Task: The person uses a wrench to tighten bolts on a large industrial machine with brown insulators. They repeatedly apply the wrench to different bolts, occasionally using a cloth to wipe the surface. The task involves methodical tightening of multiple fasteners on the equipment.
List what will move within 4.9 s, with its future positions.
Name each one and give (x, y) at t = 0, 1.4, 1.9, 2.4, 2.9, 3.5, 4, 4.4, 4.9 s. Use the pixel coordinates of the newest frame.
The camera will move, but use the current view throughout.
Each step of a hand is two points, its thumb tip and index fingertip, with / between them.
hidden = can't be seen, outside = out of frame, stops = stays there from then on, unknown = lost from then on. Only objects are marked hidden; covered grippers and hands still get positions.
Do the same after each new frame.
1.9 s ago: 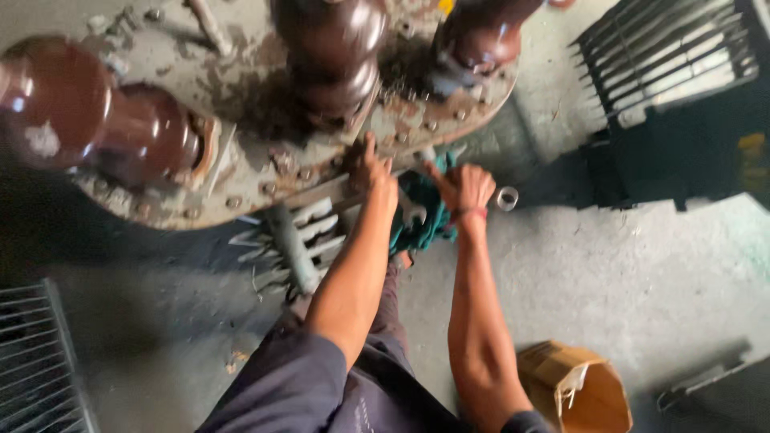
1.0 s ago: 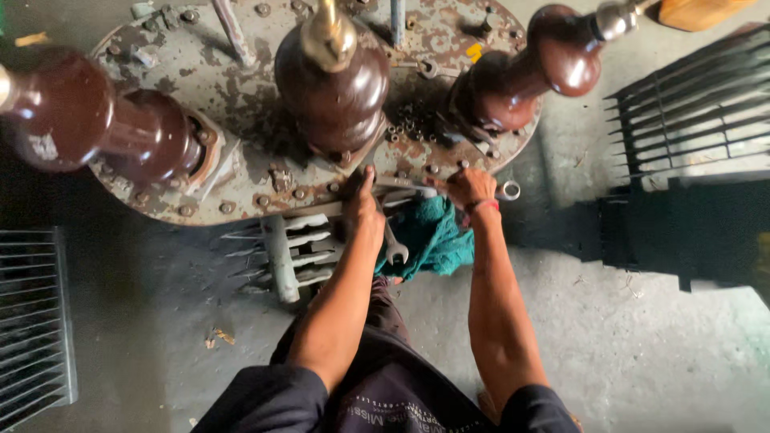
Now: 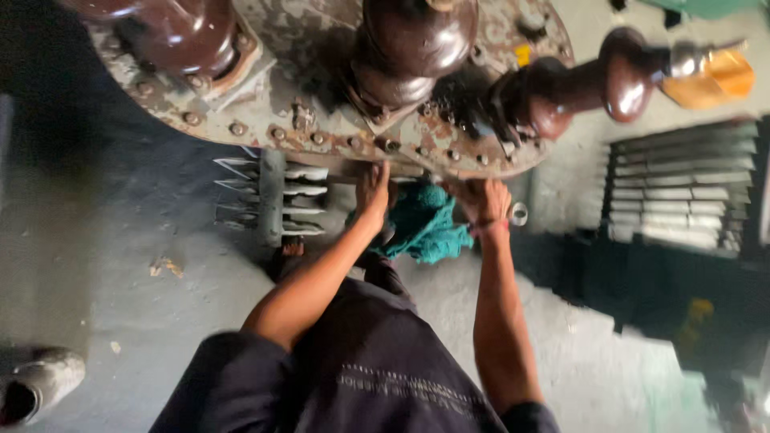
long silver ring spanner: (451, 180) (478, 232) (495, 225) (496, 235) (479, 256) (473, 259) (483, 248) (479, 240) (483, 235)
short silver open-end spanner: hidden (481, 245) (486, 233) (499, 253) (489, 258) (484, 263) (493, 252) (492, 246) (494, 239)
left hand: (386, 160)/(390, 173) (398, 114)/(388, 100) (431, 153)/(433, 152) (470, 208)/(472, 205) (460, 230)/(461, 224) (388, 160)/(384, 157) (396, 158)/(396, 155) (421, 183)/(422, 177) (398, 156)/(390, 147)
right hand: (436, 195)/(460, 210) (470, 254)/(477, 255) (482, 240)/(497, 250) (493, 264)/(517, 260) (486, 268)/(498, 266) (480, 274)/(494, 273) (487, 267)/(502, 267) (489, 259)/(501, 259) (490, 254)/(504, 254)

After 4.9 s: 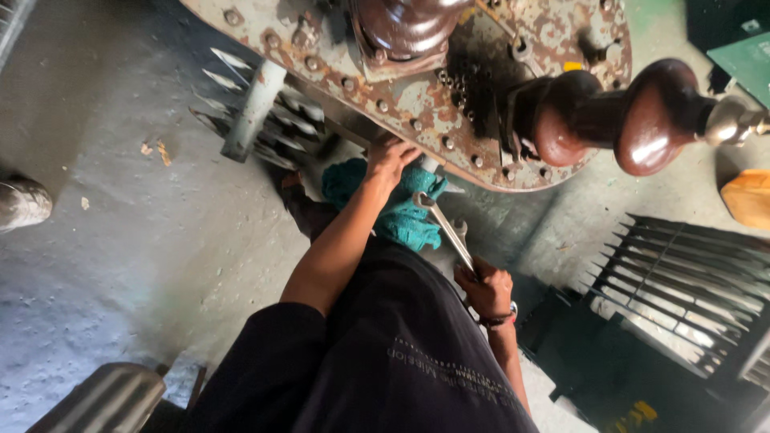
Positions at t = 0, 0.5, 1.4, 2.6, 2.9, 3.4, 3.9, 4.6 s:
long silver ring spanner: (458, 245) (454, 251) (460, 256) (463, 250) (460, 241) (421, 189) (465, 250) (434, 198)
short silver open-end spanner: (467, 254) (461, 260) (467, 263) (471, 257) (467, 247) (398, 188) (390, 189) hidden
left hand: (412, 133)/(409, 120) (418, 130)/(415, 124) (421, 128)/(414, 122) (417, 118)/(424, 115) (416, 116)/(420, 113) (408, 170)/(409, 169) (411, 152)/(414, 148) (434, 133)/(409, 134)
right hand: (456, 266)/(471, 273) (453, 272)/(467, 278) (457, 276)/(468, 276) (457, 269)/(471, 272) (447, 255)/(461, 258) (414, 222)/(422, 221) (454, 243)/(457, 267) (445, 203)/(453, 220)

